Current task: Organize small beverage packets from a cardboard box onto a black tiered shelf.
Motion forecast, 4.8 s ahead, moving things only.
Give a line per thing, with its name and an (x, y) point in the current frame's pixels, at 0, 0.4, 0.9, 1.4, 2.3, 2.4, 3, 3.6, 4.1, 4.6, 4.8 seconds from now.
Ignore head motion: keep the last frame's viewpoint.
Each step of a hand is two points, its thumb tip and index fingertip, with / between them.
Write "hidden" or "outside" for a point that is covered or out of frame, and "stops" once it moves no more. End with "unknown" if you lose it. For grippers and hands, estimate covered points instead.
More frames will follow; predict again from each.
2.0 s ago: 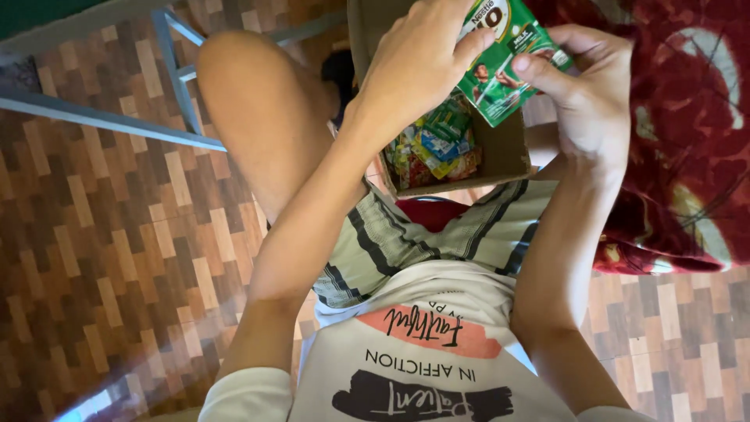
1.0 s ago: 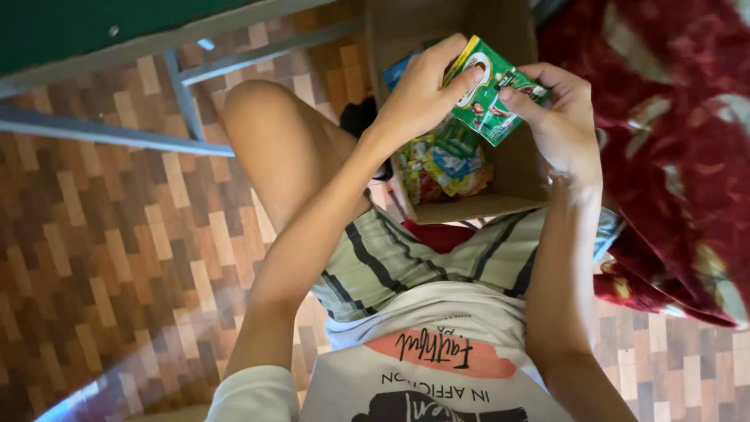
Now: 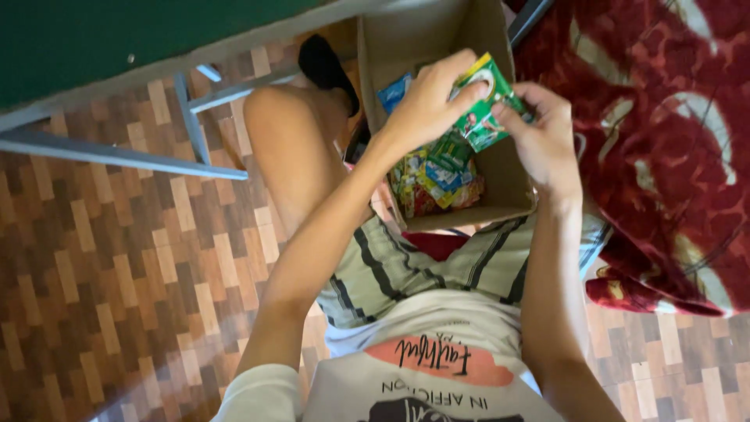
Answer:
green Milo sachet: (485, 103) (489, 103) (516, 104) (528, 87) outside hidden outside outside outside outside outside
left hand: (487, 86)/(469, 79) (498, 96)/(487, 85) (510, 90)/(493, 93) (514, 112)/(507, 96) outside outside outside outside outside outside outside
right hand: (495, 108)/(495, 100) (496, 117)/(495, 108) (517, 127)/(515, 118) (508, 120)/(505, 115) outside outside outside outside outside outside outside

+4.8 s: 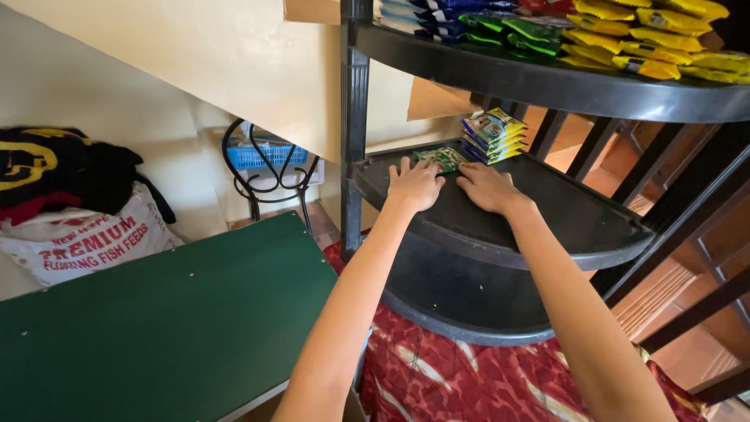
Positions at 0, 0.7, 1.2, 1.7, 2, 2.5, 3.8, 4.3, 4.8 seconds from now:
green Milo sachet: (443, 159) (447, 156) (449, 156) (470, 165) (470, 165) hidden hidden hidden hidden
green Milo sachet: hidden hidden hidden hidden hidden hidden hidden outside (337, 407)
left hand: (442, 181)/(434, 172) (447, 181)/(443, 166) (443, 182)/(442, 169) (454, 172)/(452, 170) (451, 224)/(446, 220) (371, 379)/(371, 372) outside outside/(331, 418) (341, 399)/(338, 381)
right hand: (462, 179)/(461, 168) (459, 175)/(464, 165) (456, 176)/(465, 165) (465, 184)/(472, 168) (461, 233)/(469, 228) (384, 397)/(386, 394) outside outside/(348, 418) (355, 419)/(345, 416)

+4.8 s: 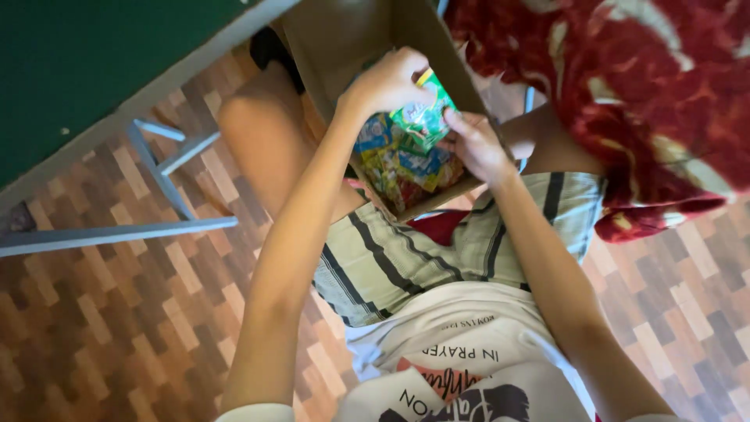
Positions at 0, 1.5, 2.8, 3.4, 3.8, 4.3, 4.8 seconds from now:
green Milo sachet: (423, 110) (434, 98) (420, 71) (415, 62) (405, 62) (404, 63) (372, 72)
left hand: (427, 102)/(420, 86) (433, 101)/(427, 82) (410, 53)/(396, 70) (409, 52)/(387, 69) (396, 52)/(380, 69) (397, 56)/(378, 73) (361, 68)/(355, 78)
right hand: (448, 115)/(433, 118) (470, 105)/(474, 87) (426, 71)/(411, 69) (463, 66)/(434, 79) (438, 85)/(426, 87) (546, 44)/(548, 36) (515, 34)/(513, 25)

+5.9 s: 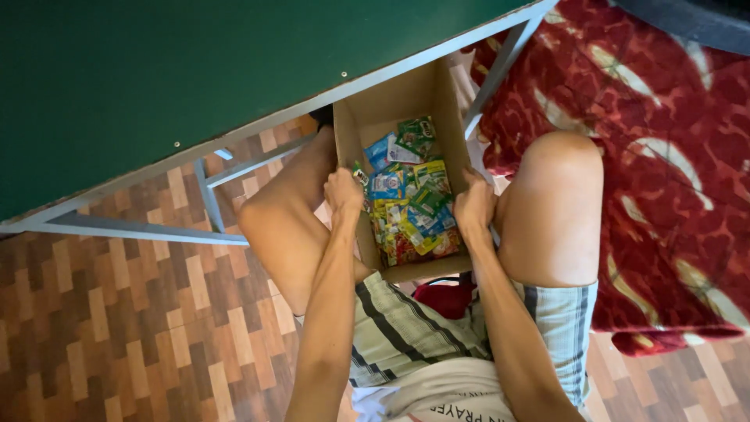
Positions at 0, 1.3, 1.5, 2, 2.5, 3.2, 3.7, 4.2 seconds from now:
green Milo sachet: (360, 182) (362, 179) (363, 174) (404, 164) (425, 146) (425, 149) (424, 150) (431, 155)
left hand: (355, 177)/(349, 178) (357, 172)/(349, 171) (360, 172)/(349, 171) (405, 149)/(397, 148) (417, 135)/(409, 132) (406, 138)/(404, 139) (408, 142)/(401, 140) (357, 117)/(342, 108)
right hand: (470, 192)/(465, 167) (469, 189)/(462, 168) (468, 188)/(463, 168) (416, 147)/(422, 128) (438, 125)/(433, 135) (431, 136)/(426, 134) (429, 134)/(427, 137) (438, 117)/(429, 133)

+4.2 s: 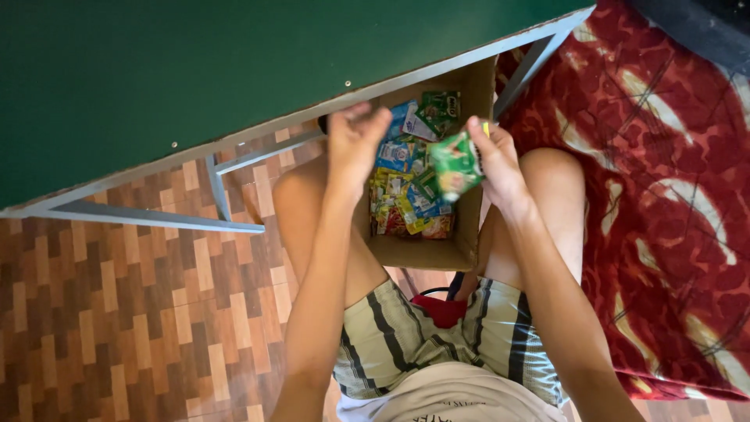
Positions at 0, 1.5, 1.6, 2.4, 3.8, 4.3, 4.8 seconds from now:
green Milo sachet: (457, 163) (457, 161) (452, 159) (463, 156) (453, 133) (450, 140) (440, 144)
left hand: (383, 116)/(367, 103) (296, 116)/(306, 105) (319, 126)/(340, 116) (458, 148)/(453, 148) (448, 149)/(429, 123) (446, 156)/(427, 133) (438, 158)/(423, 127)
right hand: (470, 124)/(458, 139) (471, 116)/(461, 130) (471, 117)/(462, 134) (478, 119)/(474, 140) (483, 182)/(495, 159) unknown

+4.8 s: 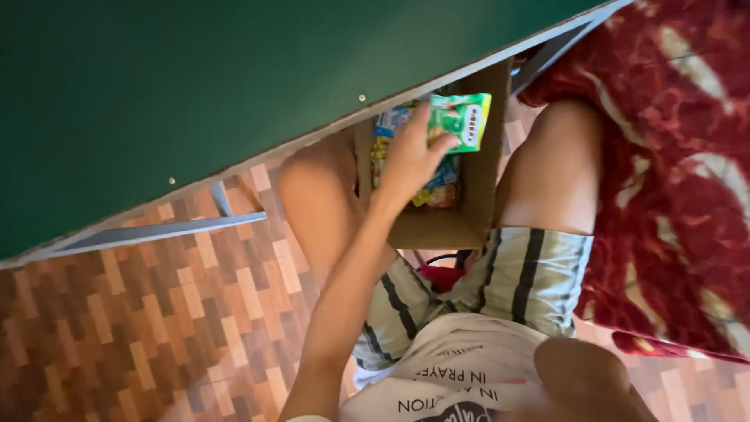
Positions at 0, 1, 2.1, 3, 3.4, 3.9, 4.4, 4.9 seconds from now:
green Milo sachet: (457, 123) (439, 132) outside outside stops
left hand: (454, 138)/(439, 104) (431, 145)/(421, 106) outside outside outside outside outside outside

